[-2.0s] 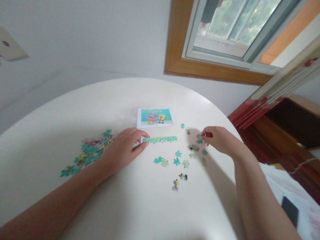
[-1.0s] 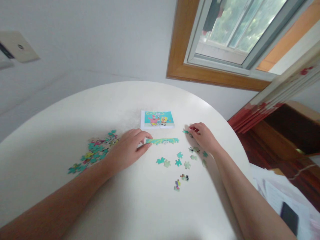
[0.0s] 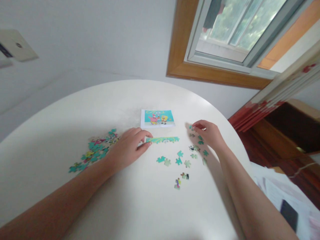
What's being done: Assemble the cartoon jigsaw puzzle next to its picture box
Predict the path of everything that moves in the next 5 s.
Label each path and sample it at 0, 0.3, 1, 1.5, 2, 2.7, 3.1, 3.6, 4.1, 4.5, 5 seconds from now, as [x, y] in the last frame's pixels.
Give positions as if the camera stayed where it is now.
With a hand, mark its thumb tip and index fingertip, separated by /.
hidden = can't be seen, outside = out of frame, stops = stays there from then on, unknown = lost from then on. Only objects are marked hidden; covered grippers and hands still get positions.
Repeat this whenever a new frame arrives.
bright turquoise puzzle piece: [161, 159] [161, 159] [160, 161] [178, 140] [188, 141] [187, 138] [193, 133] [196, 132] [196, 133] stops
light teal puzzle piece: [180, 153] [180, 153] [180, 153] [180, 153] [180, 153] [180, 153] [180, 153] [180, 153] [181, 153] [184, 148] [185, 148]
right hand: [195, 128]/[193, 128] [200, 129]/[197, 129] [164, 162]/[162, 163] [185, 142]/[180, 143] [191, 137]/[188, 139] [190, 138]/[188, 137] [195, 133]/[193, 131] [198, 134]/[192, 132] [186, 154]/[183, 154] [190, 148]/[190, 151] [208, 156]/[200, 156]

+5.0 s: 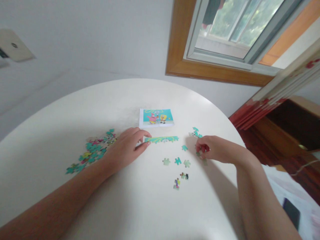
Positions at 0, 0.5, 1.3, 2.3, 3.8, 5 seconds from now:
teal-green puzzle piece: [205, 152] [205, 152] [204, 148] [190, 138] [188, 139] [190, 142]
right hand: [208, 156]/[200, 155] [212, 148]/[208, 149] [210, 150]/[207, 151] [209, 133]/[207, 134] [195, 141]/[190, 139] [198, 134]/[199, 134]

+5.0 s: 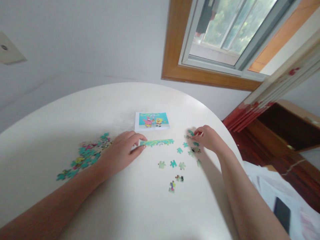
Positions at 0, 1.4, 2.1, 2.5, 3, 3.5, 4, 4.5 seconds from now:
teal-green puzzle piece: [195, 139] [195, 139] [197, 131] [196, 132] [197, 135] [197, 137] [196, 133] [175, 141]
right hand: [193, 137]/[194, 137] [203, 132]/[202, 133] [200, 139]/[198, 135] [201, 137]/[195, 135] [202, 137]/[198, 138] [198, 139]/[198, 140] [198, 137]/[198, 135] [179, 138]/[177, 140]

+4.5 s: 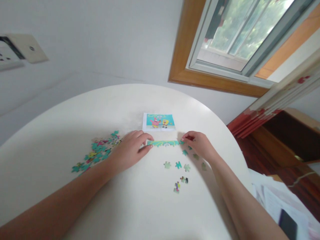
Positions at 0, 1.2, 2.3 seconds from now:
teal-green puzzle piece: [181, 142] [196, 131] [201, 135]
right hand: [184, 140]/[183, 142] [195, 132]/[193, 133] [207, 141]/[203, 142]

